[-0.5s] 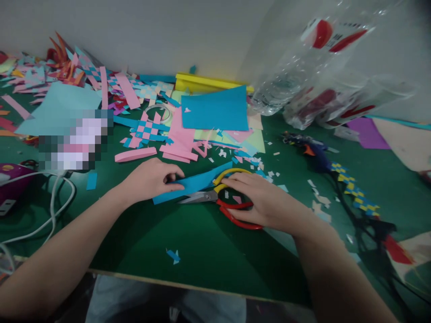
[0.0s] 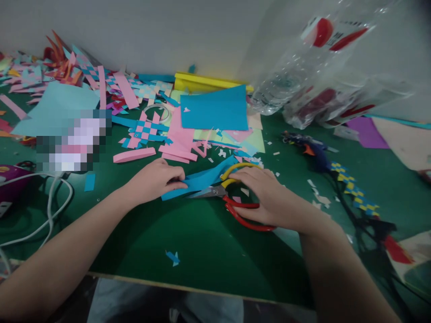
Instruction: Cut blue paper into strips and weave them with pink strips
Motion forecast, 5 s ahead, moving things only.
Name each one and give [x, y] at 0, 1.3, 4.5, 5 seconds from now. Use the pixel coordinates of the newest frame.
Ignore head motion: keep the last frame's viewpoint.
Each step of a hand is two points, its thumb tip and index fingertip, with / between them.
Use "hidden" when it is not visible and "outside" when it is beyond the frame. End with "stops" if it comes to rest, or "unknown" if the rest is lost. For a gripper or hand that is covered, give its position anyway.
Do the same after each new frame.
left hand: [188, 188]/[177, 186] [190, 183]/[178, 184] [154, 261]/[170, 253] unknown
right hand: [232, 205]/[225, 182] [227, 204]/[215, 185] [236, 196]/[231, 181] [236, 196]/[232, 182]

